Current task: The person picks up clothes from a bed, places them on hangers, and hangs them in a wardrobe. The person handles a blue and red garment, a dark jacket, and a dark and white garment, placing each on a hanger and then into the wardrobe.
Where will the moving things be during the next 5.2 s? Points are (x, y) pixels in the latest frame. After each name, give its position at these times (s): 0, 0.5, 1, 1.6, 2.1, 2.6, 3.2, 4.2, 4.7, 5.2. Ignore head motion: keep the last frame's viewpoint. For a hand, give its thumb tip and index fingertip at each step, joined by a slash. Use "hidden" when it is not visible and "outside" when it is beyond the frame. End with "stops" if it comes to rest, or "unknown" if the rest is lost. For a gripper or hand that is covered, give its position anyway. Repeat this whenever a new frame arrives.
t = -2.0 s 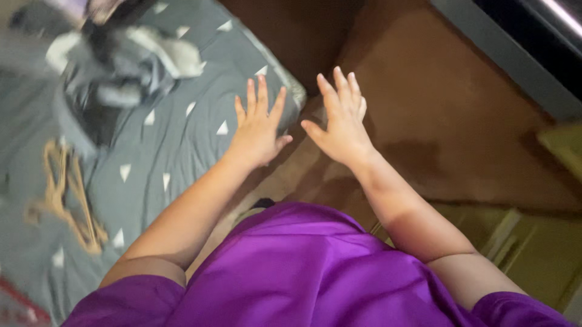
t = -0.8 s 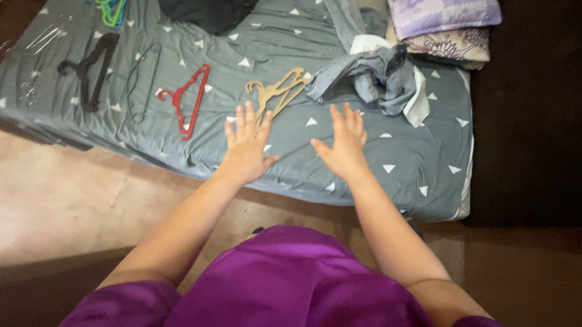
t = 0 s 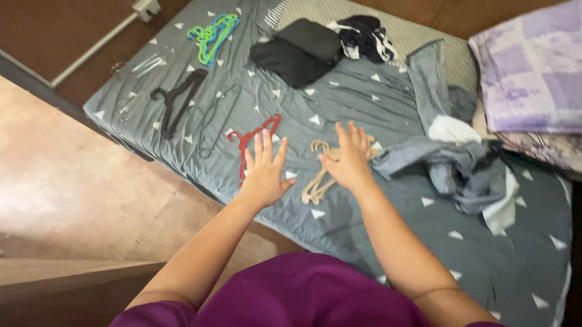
dark grey hooded jacket with red trim and pale sleeves: (309, 38) (309, 38) (309, 38) (309, 38) (309, 38) (310, 37) (301, 31) (278, 94) (280, 104) (279, 113)
left hand: (294, 183)/(283, 137) (294, 145)/(280, 102) (289, 114)/(283, 77) (266, 92)/(261, 66) (264, 101)/(257, 79) (267, 106)/(260, 85) (274, 93)/(263, 78) (266, 74)/(268, 70) (262, 67)/(278, 84) (262, 79)/(280, 90)
right hand: (321, 158)/(339, 124) (315, 115)/(329, 82) (320, 90)/(338, 63) (304, 76)/(317, 55) (319, 68)/(328, 48) (327, 64)/(331, 46) (322, 27)/(325, 25) (310, 127)/(310, 122) (313, 107)/(303, 108) (273, 115)/(278, 109)

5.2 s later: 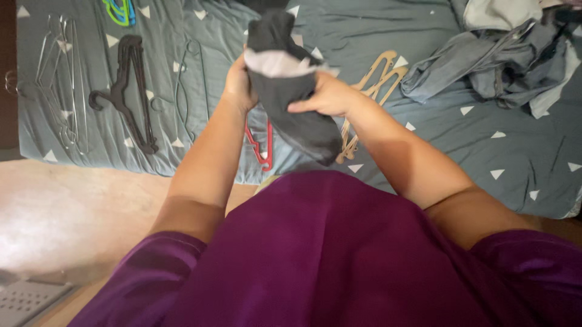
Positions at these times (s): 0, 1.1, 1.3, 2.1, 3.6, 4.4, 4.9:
dark grey hooded jacket with red trim and pale sleeves: (289, 91) (278, 107) (272, 110) (276, 107) (286, 46) (271, 73) (293, 136)
left hand: (245, 46)/(273, 49) (254, 141)/(234, 127) (246, 154)/(225, 144) (245, 149)/(240, 147) (240, 57)/(239, 41) outside (317, 72)/(317, 58)
right hand: (294, 110)/(291, 92) (293, 93)/(280, 66) (285, 102)/(265, 77) (269, 121)/(270, 119) outside outside (315, 144)/(310, 145)

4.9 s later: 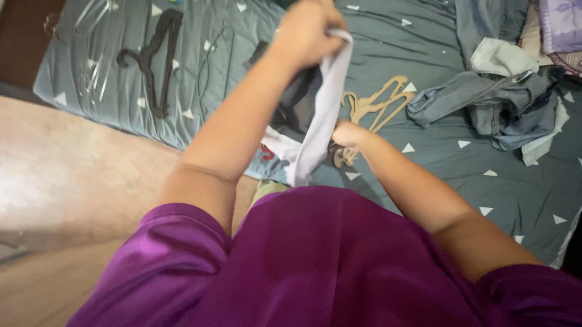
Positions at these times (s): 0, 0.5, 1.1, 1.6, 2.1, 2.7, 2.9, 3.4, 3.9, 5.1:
dark grey hooded jacket with red trim and pale sleeves: (305, 104) (304, 107) (295, 106) (294, 100) (270, 82) (281, 93) (284, 106) (286, 110) (284, 110) (296, 97)
tan plastic hanger: (375, 114) (375, 114) (375, 114) (375, 114) (375, 114) (375, 114) (375, 114) (375, 114) (373, 118) (417, 70)
left hand: (340, 42)/(343, 30) (257, 109)/(253, 100) (263, 111)/(264, 104) (270, 100)/(265, 76) (256, 55)/(269, 60) (214, 82)/(218, 69) (222, 108)/(224, 97) (234, 122)/(226, 109) (240, 109)/(230, 103) (268, 66)/(263, 56)
right hand: (320, 132)/(314, 133) (348, 129)/(349, 127) (318, 105)/(327, 85) (330, 72)/(325, 72) (296, 48)/(283, 49) (344, 75)/(344, 83) (344, 105)/(350, 108) (349, 132)/(353, 132) (378, 126)/(381, 103) (420, 94)/(425, 93)

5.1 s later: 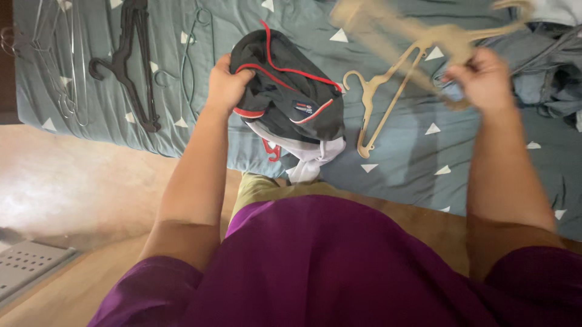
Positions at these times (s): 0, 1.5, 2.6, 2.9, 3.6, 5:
dark grey hooded jacket with red trim and pale sleeves: (291, 102) (291, 104) (264, 79) (275, 66) (216, 99) outside
tan plastic hanger: (441, 44) (334, 44) outside outside hidden hidden
left hand: (252, 71)/(244, 58) (257, 61)/(250, 48) outside outside unknown
right hand: (445, 72)/(452, 71) (354, 53)/(361, 45) outside outside (397, 181)/(414, 152) unknown

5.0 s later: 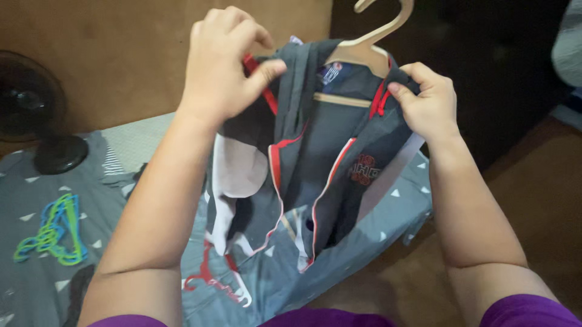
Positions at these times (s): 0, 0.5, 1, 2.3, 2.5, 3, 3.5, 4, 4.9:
dark grey hooded jacket with red trim and pale sleeves: (314, 154) (369, 148) (408, 140) outside outside outside outside outside outside
tan plastic hanger: (359, 62) (440, 47) (543, 32) outside outside outside hidden hidden hidden
left hand: (282, 71)/(267, 49) (376, 57)/(362, 40) (465, 36)/(459, 12) outside outside outside unknown
right hand: (390, 87)/(394, 77) (527, 41)/(521, 48) outside outside outside outside unknown

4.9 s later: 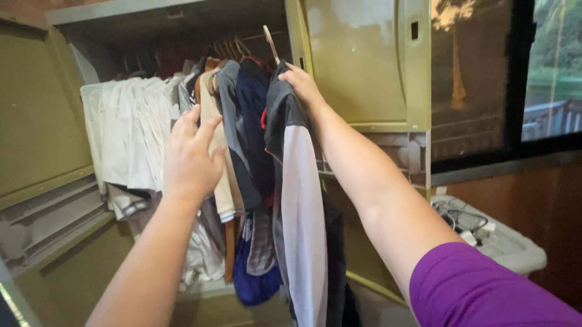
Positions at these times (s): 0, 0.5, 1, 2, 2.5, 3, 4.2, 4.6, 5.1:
dark grey hooded jacket with red trim and pale sleeves: (300, 195) (296, 169) (273, 143) (262, 141) (268, 147) (262, 151) (252, 159) (255, 160) (254, 180)
tan plastic hanger: (277, 64) (272, 50) (263, 33) (256, 43) (261, 47) hidden hidden hidden hidden
left hand: (223, 149)/(219, 118) (241, 139)/(237, 109) (232, 120)/(226, 95) (230, 119)/(226, 95) (244, 127)/(241, 105) (251, 127)/(245, 108) (246, 138)/(244, 121) (251, 139)/(249, 122) (251, 161)/(252, 143)
right hand: (282, 77)/(274, 65) (278, 51)/(272, 55) (263, 34)/(262, 41) (256, 35)/(262, 44) (275, 42)/(281, 47) (264, 59)/(262, 60) (249, 102)/(240, 102) (259, 104)/(249, 104) (264, 124)/(271, 119)

